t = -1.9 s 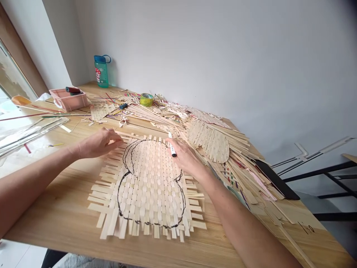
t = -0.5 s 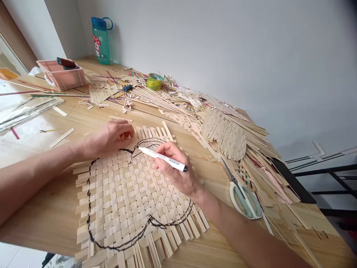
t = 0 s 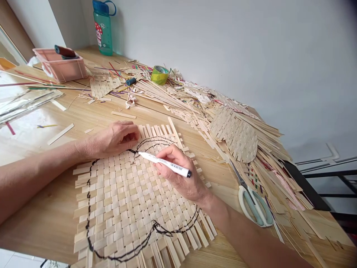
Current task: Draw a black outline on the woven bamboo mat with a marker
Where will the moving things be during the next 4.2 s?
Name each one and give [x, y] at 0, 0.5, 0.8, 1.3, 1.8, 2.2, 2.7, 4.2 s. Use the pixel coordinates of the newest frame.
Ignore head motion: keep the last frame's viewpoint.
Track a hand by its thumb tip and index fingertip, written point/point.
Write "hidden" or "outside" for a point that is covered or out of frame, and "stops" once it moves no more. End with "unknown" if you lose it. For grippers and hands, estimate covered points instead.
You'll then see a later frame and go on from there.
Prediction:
white marker with black end: [165, 164] [164, 164] [164, 162] [166, 160] [169, 158] [168, 157] [169, 156] [175, 155]
right hand: [154, 166]/[157, 162] [155, 165]/[157, 162] [156, 163]/[158, 160] [157, 160]/[159, 158] [160, 157]/[162, 156] [158, 157]/[162, 155] [160, 157]/[163, 155] [165, 153]/[169, 154]

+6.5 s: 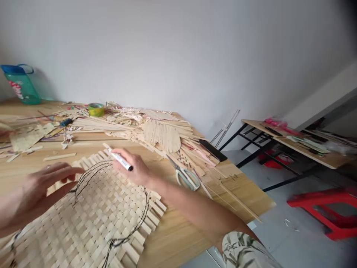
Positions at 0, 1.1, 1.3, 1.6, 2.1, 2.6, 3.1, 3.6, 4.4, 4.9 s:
woven bamboo mat with black outline: [88, 217] [93, 219] [93, 219] [93, 219] [91, 227] [89, 232] [88, 228] stops
white marker with black end: [120, 159] [117, 173] [117, 175] [116, 175] [120, 167] [109, 182] [108, 186] [109, 187] [108, 186] [110, 184]
left hand: [74, 180]/[86, 170] [88, 188]/[91, 190] [86, 187]/[88, 194] [84, 184]/[82, 195] [82, 178]/[90, 177] [81, 179]/[83, 185] stops
right hand: [115, 164]/[114, 156] [112, 178]/[103, 169] [113, 178]/[103, 170] [115, 181]/[100, 171] [105, 172]/[99, 170] [102, 188]/[104, 182] [101, 195]/[103, 187] [103, 189]/[104, 186] [103, 190]/[104, 187] [105, 186]/[105, 184]

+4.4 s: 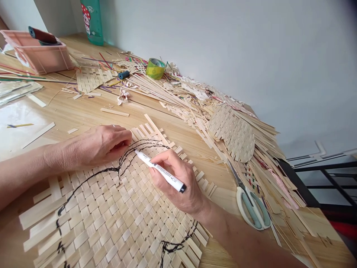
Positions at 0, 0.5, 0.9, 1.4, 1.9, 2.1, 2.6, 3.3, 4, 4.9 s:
white marker with black end: [160, 170] [162, 167] [161, 168] [162, 169] [161, 173] [162, 170] [161, 168] [164, 166] [166, 165] [172, 164]
left hand: [127, 144]/[126, 150] [128, 144]/[126, 151] [127, 144]/[126, 151] [127, 146]/[126, 151] [127, 144]/[128, 149] [127, 145]/[128, 150] [127, 145]/[129, 150] [127, 145]/[128, 150] [127, 144]/[128, 149] [126, 144]/[138, 144]
right hand: [152, 171]/[154, 168] [154, 167]/[156, 165] [153, 169]/[155, 166] [154, 169]/[156, 167] [155, 171]/[155, 169] [155, 168]/[155, 166] [155, 167]/[155, 167] [157, 164]/[158, 164] [153, 171]/[161, 163] [163, 160]/[167, 161]

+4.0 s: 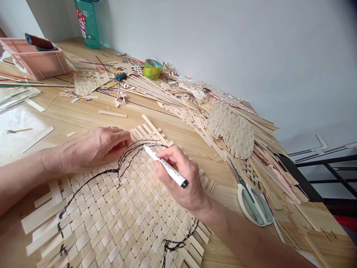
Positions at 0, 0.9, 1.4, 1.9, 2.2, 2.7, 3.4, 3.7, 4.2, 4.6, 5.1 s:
woven bamboo mat with black outline: [132, 211] [132, 211] [133, 209] [155, 203] [159, 203] [158, 197] stops
white marker with black end: [165, 165] [171, 163] [201, 152] [194, 155] [171, 157] [165, 154] [153, 150] [154, 155] [153, 153] stops
left hand: [125, 145]/[127, 151] [125, 145]/[137, 145] [120, 141]/[116, 144] [114, 140]/[105, 145] [115, 137]/[111, 142] [123, 136]/[123, 139] [122, 137]/[120, 137] stops
right hand: [152, 172]/[160, 163] [162, 160]/[165, 161] [184, 145]/[189, 148] [178, 151]/[182, 151] [158, 157]/[161, 153] [151, 155]/[153, 151] [147, 149]/[151, 149] [145, 153]/[148, 153] stops

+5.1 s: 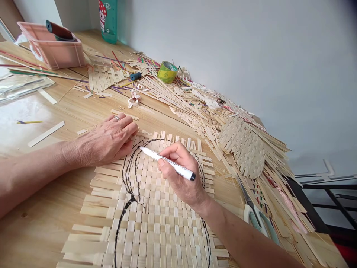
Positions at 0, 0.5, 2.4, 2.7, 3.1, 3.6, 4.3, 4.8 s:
white marker with black end: [167, 162] [168, 161] [173, 157] [173, 157] [176, 156] [180, 154] [184, 155] [184, 155]
right hand: [158, 160]/[161, 160] [160, 157]/[163, 159] [165, 153]/[169, 155] [166, 152]/[169, 154] [169, 152]/[172, 153] [173, 151]/[175, 152] [177, 151]/[180, 153] [177, 150]/[180, 153]

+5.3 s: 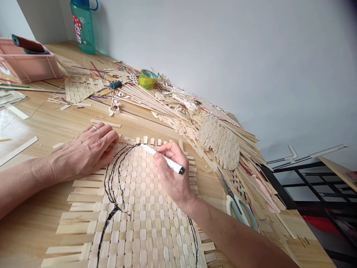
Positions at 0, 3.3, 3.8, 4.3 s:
woven bamboo mat with black outline: [149, 213] hidden [151, 224] [149, 225]
white marker with black end: [162, 158] [170, 159] [191, 141] [206, 129]
right hand: [156, 155]/[158, 156] [163, 155]/[164, 156] [184, 135]/[184, 135] [192, 129]/[196, 123]

